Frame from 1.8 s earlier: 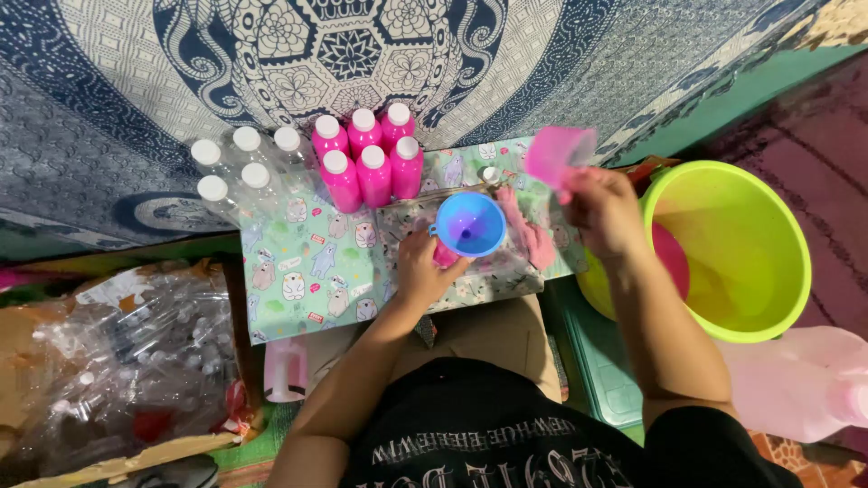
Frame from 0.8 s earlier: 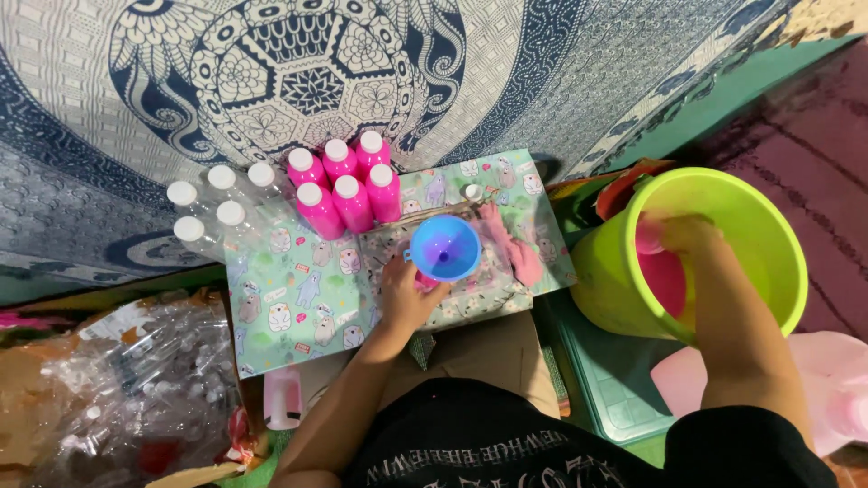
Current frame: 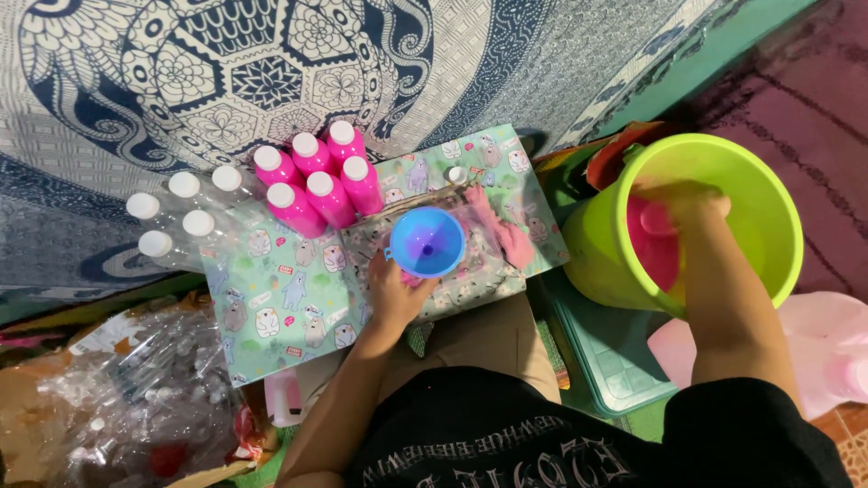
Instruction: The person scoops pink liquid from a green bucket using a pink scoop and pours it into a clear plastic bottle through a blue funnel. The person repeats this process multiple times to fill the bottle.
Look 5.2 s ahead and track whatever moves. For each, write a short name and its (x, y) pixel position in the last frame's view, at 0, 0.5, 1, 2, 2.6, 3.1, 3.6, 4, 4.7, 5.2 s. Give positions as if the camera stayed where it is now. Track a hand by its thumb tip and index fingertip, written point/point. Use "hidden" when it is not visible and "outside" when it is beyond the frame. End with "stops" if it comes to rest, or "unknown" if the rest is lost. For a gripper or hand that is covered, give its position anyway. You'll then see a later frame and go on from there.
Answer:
translucent pink scoop: (656, 218) (651, 230) (643, 221) (638, 199) (651, 195) (660, 207) (662, 197) (644, 197) (637, 211) (645, 217)
right hand: (659, 207)/(667, 195) (649, 211)/(667, 206) (652, 206)/(649, 196) (666, 203)/(660, 192) (656, 209)/(683, 188) (642, 215)/(679, 184) (661, 204)/(695, 187) (675, 205)/(660, 194) (655, 206)/(627, 201) (645, 204)/(623, 198)

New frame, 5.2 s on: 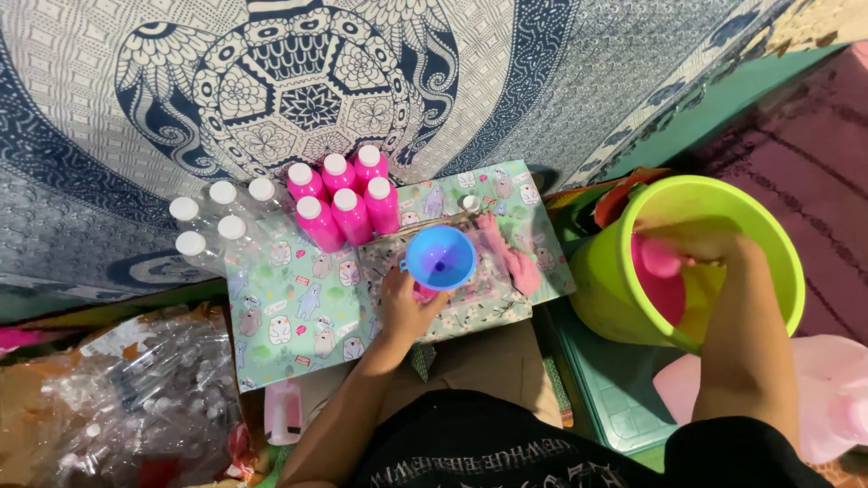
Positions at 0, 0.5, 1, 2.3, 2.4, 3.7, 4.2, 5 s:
translucent pink scoop: (660, 256) (665, 264) (723, 187) (618, 161) (569, 168) (445, 204) (458, 231) (453, 233)
right hand: (661, 243)/(639, 237) (675, 255)/(674, 259) (745, 201)/(754, 202) (652, 169)/(664, 194) (608, 183)/(619, 199) (480, 210)/(491, 222) (490, 237)/(504, 251) (486, 237)/(497, 253)

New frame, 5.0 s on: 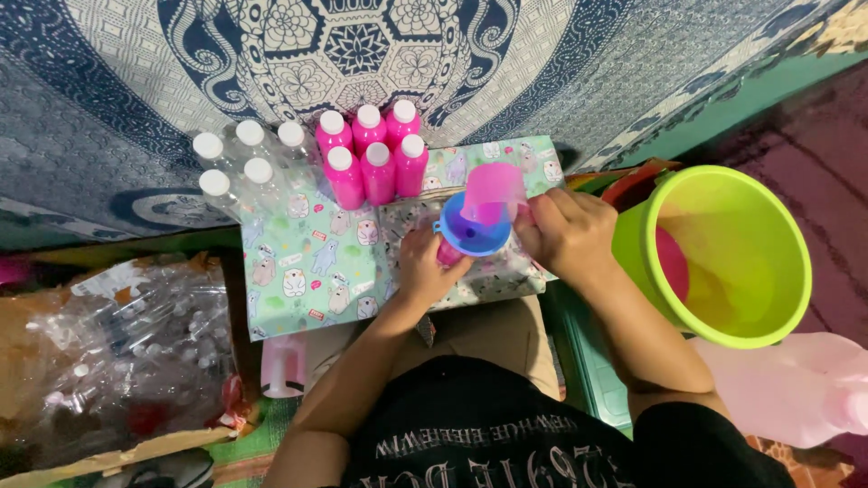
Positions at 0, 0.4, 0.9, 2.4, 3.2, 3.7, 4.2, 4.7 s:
translucent pink scoop: (494, 192) (500, 155) (487, 200) (494, 157) (488, 177) (481, 217) (503, 198) (500, 193)
right hand: (529, 199)/(538, 217) (536, 167)/(546, 184) (519, 206)/(534, 225) (525, 168)/(538, 183) (520, 190)/(531, 200) (516, 223)/(527, 232) (537, 208)/(547, 215) (534, 201)/(543, 211)

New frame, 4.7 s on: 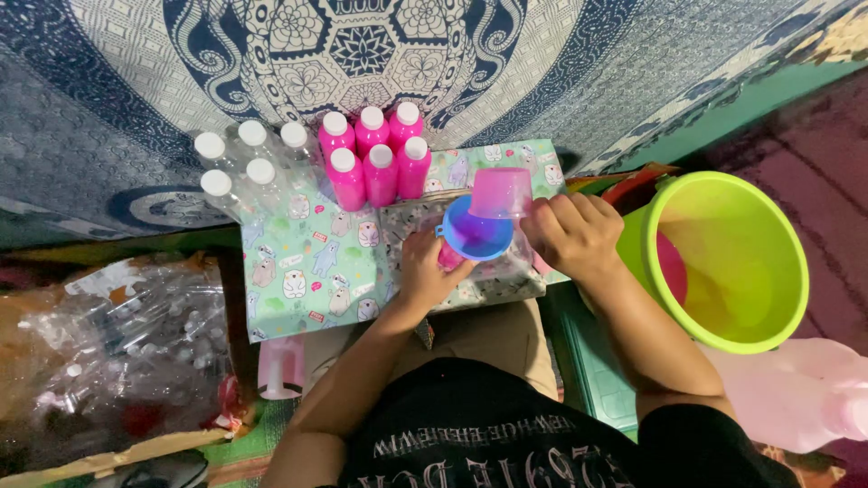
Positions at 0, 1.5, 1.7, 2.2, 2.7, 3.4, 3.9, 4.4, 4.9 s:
translucent pink scoop: (500, 194) (714, 219) (695, 219) (656, 240) (652, 236) (651, 245) (653, 237) (654, 248) (651, 237)
left hand: (481, 257)/(458, 241) (472, 254)/(456, 235) (471, 255)/(453, 230) (465, 257)/(448, 230) stops
right hand: (535, 203)/(544, 213) (745, 226)/(758, 235) (728, 221)/(743, 226) (666, 241)/(670, 232) (647, 238)/(651, 240) (657, 260)/(661, 267) (671, 248)/(660, 231) (674, 252)/(648, 238) (665, 243)/(652, 235)

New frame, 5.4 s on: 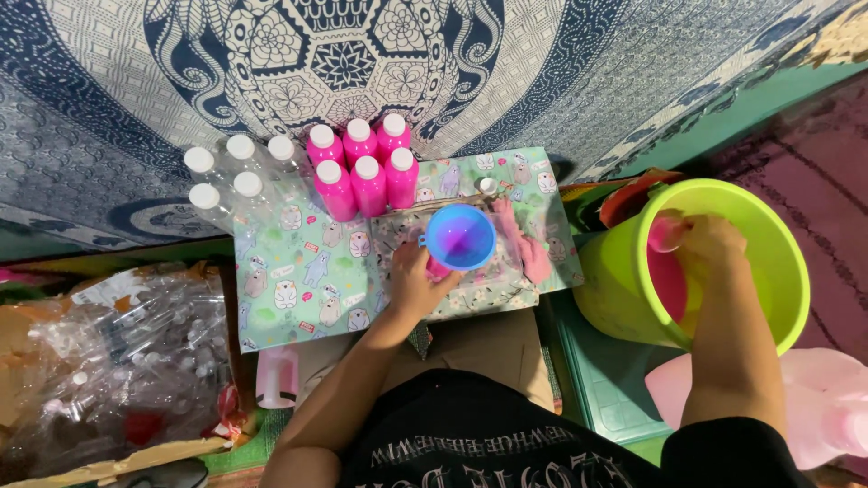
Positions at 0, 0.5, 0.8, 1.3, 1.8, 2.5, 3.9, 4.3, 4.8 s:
right hand: (680, 231)/(683, 228) (685, 243)/(685, 235) (684, 251)/(680, 237) (689, 242)/(683, 230) (674, 235)/(687, 219) (679, 253)/(665, 239) (683, 229)/(682, 225) (683, 256)/(668, 250) (677, 235)/(686, 244)

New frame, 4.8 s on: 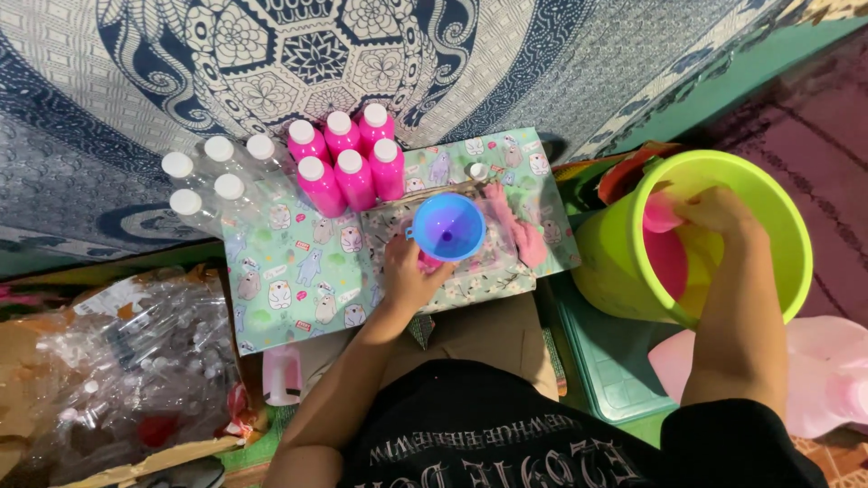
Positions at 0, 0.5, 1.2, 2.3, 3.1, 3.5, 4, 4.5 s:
translucent pink scoop: (662, 211) (723, 192) (686, 197) (555, 141) (467, 201) (453, 199) (440, 193) (488, 167)
right hand: (678, 209)/(687, 218) (752, 196)/(752, 211) (715, 199)/(714, 213) (600, 146)/(618, 183) (499, 206)/(524, 222) (484, 202)/(508, 220) (474, 192)/(493, 210) (518, 175)/(541, 195)

